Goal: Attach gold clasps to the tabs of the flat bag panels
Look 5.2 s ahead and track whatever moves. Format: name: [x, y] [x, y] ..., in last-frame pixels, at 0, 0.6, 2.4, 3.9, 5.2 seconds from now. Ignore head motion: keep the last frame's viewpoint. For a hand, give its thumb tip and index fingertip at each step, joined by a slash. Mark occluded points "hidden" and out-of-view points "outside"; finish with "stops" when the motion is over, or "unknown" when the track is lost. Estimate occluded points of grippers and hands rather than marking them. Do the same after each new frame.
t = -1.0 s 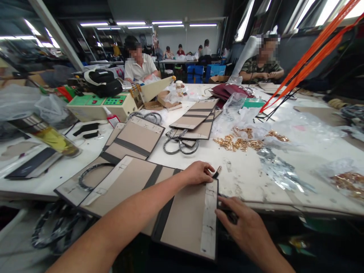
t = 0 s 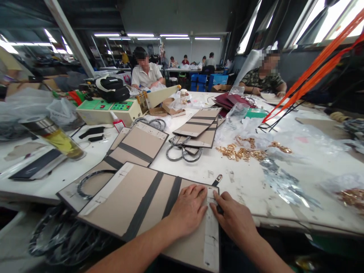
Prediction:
wooden-handled awl: hidden [250, 211] [291, 215] [233, 214] [214, 187]
small silver backing plate: hidden hidden [265, 184] [213, 189] [212, 194]
left hand: [207, 206]/[209, 191] [203, 204]/[210, 190] [207, 208]/[209, 190] [208, 206]/[209, 192] [210, 193]/[211, 193]
right hand: [214, 203]/[213, 193] [214, 202]/[212, 196] [266, 187]/[267, 188] [213, 194]/[213, 197] [225, 169]/[228, 183]

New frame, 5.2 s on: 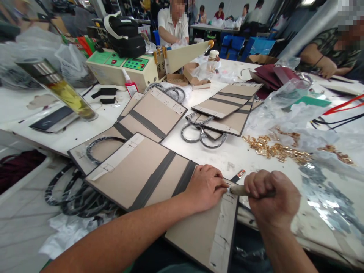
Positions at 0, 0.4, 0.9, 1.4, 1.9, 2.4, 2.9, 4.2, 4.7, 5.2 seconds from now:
beige bag panel with black stripes and handles: [165, 186] [164, 192] [165, 192] [165, 188] [165, 194] [163, 186] [162, 183] [165, 187] [167, 191] [168, 188]
wooden-handled awl: [243, 190] [239, 188] [226, 190] [234, 191] [244, 200] hidden hidden [338, 210] hidden hidden
small silver backing plate: hidden hidden hidden hidden hidden hidden hidden [307, 172] [228, 224] [222, 216]
left hand: [227, 189]/[228, 188] [222, 196]/[228, 185] [215, 190]/[224, 189] [216, 187]/[227, 185] outside/[224, 233] [199, 253]/[225, 219] [197, 214]/[220, 215] [205, 259]/[226, 223] [204, 259]/[227, 227] [205, 260]/[227, 228]
right hand: [270, 172]/[269, 192] [245, 164]/[250, 187] [220, 162]/[230, 184] [245, 171]/[249, 193] [251, 169]/[251, 191] [271, 198]/[275, 211] [316, 179]/[310, 176] [306, 176]/[303, 174] [234, 219]/[229, 220] [230, 214]/[223, 216]

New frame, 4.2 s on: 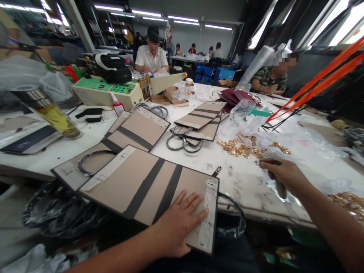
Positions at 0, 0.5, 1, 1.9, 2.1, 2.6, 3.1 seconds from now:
wooden-handled awl: [280, 184] hidden hidden hidden hidden [227, 192] [223, 202]
small silver backing plate: [258, 162] [209, 210] [205, 207] [207, 205] stops
right hand: [258, 164]/[259, 164] [213, 206]/[210, 208] [211, 204]/[206, 208] [211, 201]/[209, 204] [211, 200]/[210, 205] [214, 176]/[220, 186] [243, 180]/[247, 195]

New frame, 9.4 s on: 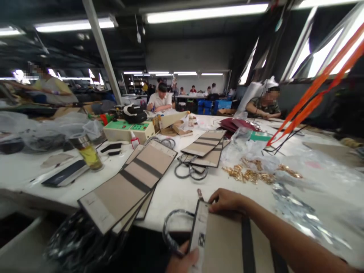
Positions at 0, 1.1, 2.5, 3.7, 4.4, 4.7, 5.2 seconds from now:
beige bag panel with black stripes and handles: [259, 250] [261, 262] [260, 262] [272, 272] [267, 262] [265, 263] [267, 270]
wooden-handled awl: hidden [220, 227] [217, 234] [253, 243] [247, 237] [245, 235] hidden
right hand: [211, 214]/[209, 210] [235, 201]/[238, 221] [218, 210]/[225, 232] [215, 219]/[212, 216] [214, 225]/[211, 216] [213, 226]/[209, 216] [252, 212]/[248, 210]

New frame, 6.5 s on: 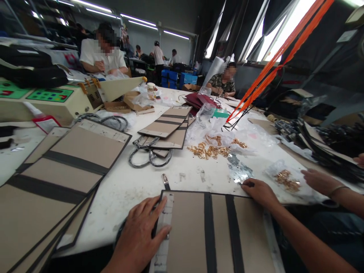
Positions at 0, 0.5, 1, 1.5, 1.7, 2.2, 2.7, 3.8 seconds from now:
beige bag panel with black stripes and handles: [222, 235] [219, 246] [219, 248] [221, 248] [222, 246] [226, 242] stops
wooden-handled awl: hidden hidden [199, 229] [201, 227] [203, 227] hidden hidden [203, 221]
small silver backing plate: [240, 183] [210, 192] [168, 205] [170, 204] [168, 203] [170, 202] [173, 205] [173, 202]
left hand: [163, 224]/[166, 199] [167, 235]/[166, 204] [169, 237]/[165, 205] [164, 225]/[163, 201] [163, 211]/[163, 194] [167, 209]/[171, 196] [169, 207]/[170, 205] [169, 207]/[173, 203]
right hand: [242, 185]/[242, 187] [207, 201]/[208, 201] [171, 210]/[171, 211] [173, 207]/[171, 207] [173, 206]/[172, 208] [174, 206]/[173, 209] [175, 202]/[180, 209] [176, 205]/[178, 207]

